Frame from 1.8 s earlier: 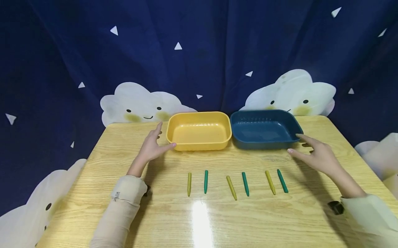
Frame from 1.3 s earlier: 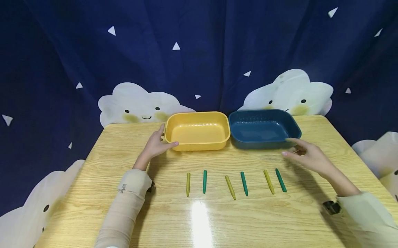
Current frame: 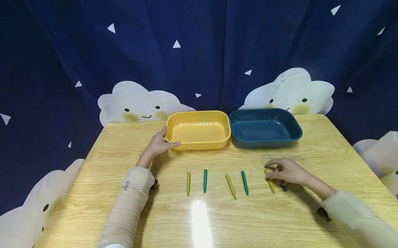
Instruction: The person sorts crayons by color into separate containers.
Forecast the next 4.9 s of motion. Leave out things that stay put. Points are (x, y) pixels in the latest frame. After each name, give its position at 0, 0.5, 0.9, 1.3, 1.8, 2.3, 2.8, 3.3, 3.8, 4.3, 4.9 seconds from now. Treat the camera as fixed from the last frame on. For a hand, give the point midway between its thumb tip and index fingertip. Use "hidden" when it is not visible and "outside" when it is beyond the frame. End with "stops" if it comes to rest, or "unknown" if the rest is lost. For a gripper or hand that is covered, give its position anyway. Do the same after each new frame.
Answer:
yellow crayon: (270, 181) (269, 181) (271, 182) (270, 176) (263, 166) (256, 152) (249, 142) (242, 130) (233, 119) (222, 111) (208, 105)
right hand: (266, 170) (264, 174) (266, 173) (267, 166) (261, 156) (255, 143) (247, 133) (240, 122) (232, 112) (221, 105) (206, 100)

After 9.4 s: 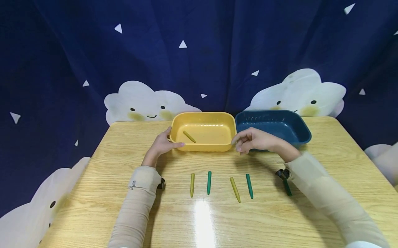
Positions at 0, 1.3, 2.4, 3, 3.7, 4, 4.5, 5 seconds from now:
yellow crayon: (235, 189) (235, 189) (232, 184) (230, 167) (227, 145) (224, 135) (222, 124) (219, 115)
right hand: (236, 147) (234, 180) (237, 177) (235, 162) (231, 136) (230, 125) (224, 113) (221, 106)

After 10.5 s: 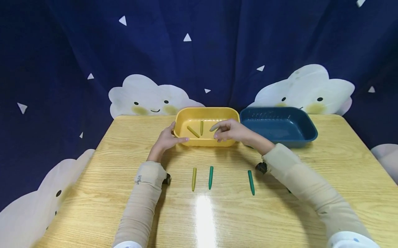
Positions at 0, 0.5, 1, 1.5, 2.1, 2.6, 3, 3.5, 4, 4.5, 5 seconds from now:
yellow crayon: (194, 179) (194, 179) (194, 179) (194, 179) (191, 179) (191, 177) (194, 176) (197, 165) (198, 156) (200, 143) (203, 131)
right hand: (214, 133) (204, 153) (198, 167) (197, 171) (199, 173) (200, 171) (199, 168) (203, 158) (204, 147) (208, 134) (210, 121)

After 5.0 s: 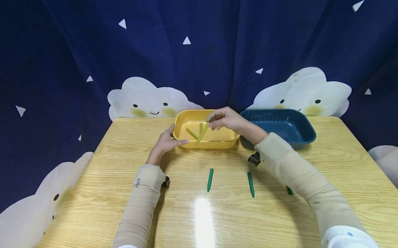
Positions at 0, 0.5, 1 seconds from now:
yellow crayon: (203, 133) (203, 122) (202, 114)
right hand: (210, 123) (209, 112) (207, 105)

